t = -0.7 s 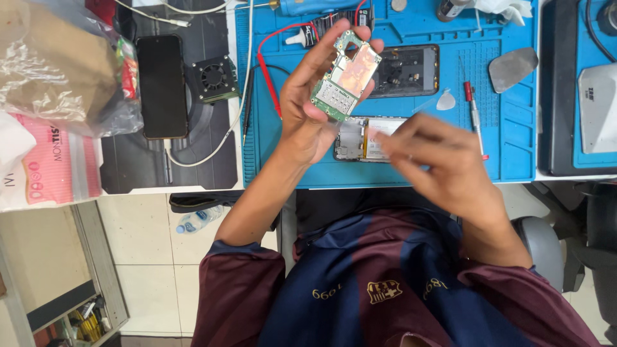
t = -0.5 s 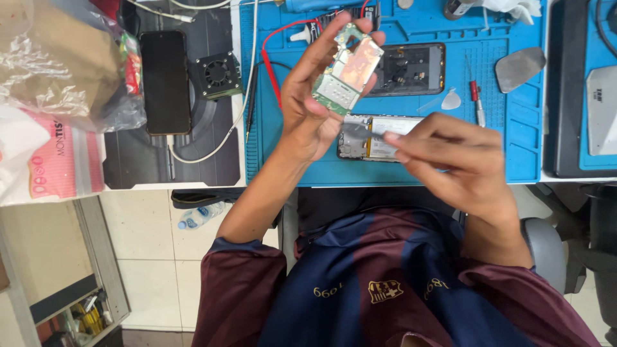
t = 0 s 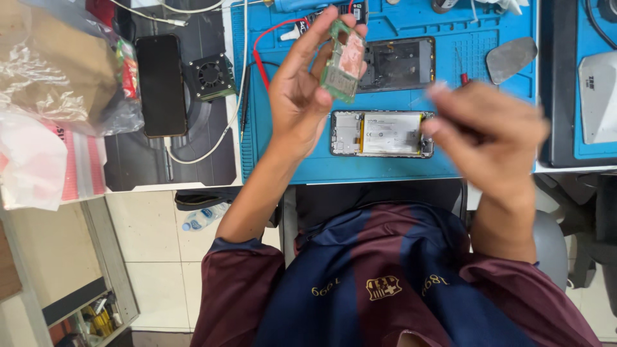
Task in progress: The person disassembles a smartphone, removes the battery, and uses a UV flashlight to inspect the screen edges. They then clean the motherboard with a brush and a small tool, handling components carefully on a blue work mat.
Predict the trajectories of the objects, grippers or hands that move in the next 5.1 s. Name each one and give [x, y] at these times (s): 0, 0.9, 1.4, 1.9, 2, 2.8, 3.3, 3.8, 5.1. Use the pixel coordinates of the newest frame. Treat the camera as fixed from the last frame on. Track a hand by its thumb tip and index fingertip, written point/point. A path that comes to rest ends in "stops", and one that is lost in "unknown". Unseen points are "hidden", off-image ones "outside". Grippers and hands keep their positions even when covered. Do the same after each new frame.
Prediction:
green phone motherboard: [344, 61] [440, 36] [439, 57] [434, 54] stops
black and red cutting pliers: hidden [495, 51] [482, 27] [473, 19] [473, 8] [397, 58] [397, 68] [399, 65] [404, 56]
left hand: [333, 99]/[331, 24] [440, 60]/[418, 11] [386, 80]/[391, 66] [390, 67]/[390, 58] [390, 60]/[390, 49] [373, 42]/[376, 23] [375, 47]/[376, 33] [370, 40]/[376, 37] [366, 36]/[379, 30]
right hand: [428, 120]/[436, 87] [482, 53]/[491, 50] [469, 37]/[473, 36] [463, 31]/[469, 23] [467, 21]/[469, 14] [399, 81]/[400, 49] [399, 91]/[401, 59] [402, 85]/[403, 55] [416, 78]/[412, 47]

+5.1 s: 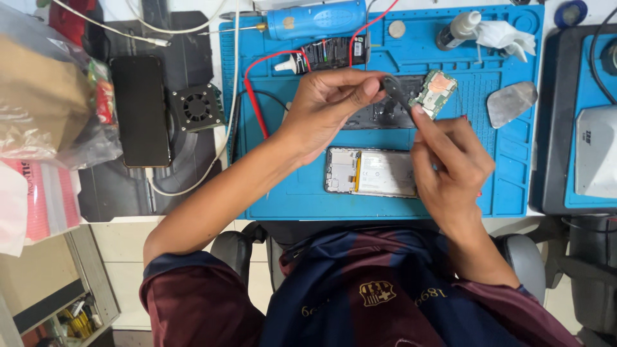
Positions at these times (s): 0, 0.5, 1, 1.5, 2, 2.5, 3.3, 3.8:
black and red cutting pliers: [413, 113] [475, 85] [471, 86] [472, 83] [483, 94] [441, 135] [430, 120] [435, 117]
small metal phone part: [383, 84] [397, 92] [398, 109] hidden hidden hidden hidden hidden
left hand: [373, 88]/[386, 77] [385, 96]/[391, 86] [398, 110]/[400, 104] [409, 112]/[407, 108] [417, 115]/[417, 109] [412, 149]/[418, 145] [386, 107]/[392, 101] [385, 118]/[394, 109]
right hand: [422, 134]/[422, 109] [446, 113]/[475, 75] [438, 124]/[466, 82] [435, 123]/[473, 81] [450, 121]/[470, 94] [425, 145]/[431, 136] [440, 126]/[437, 108] [454, 123]/[445, 112]

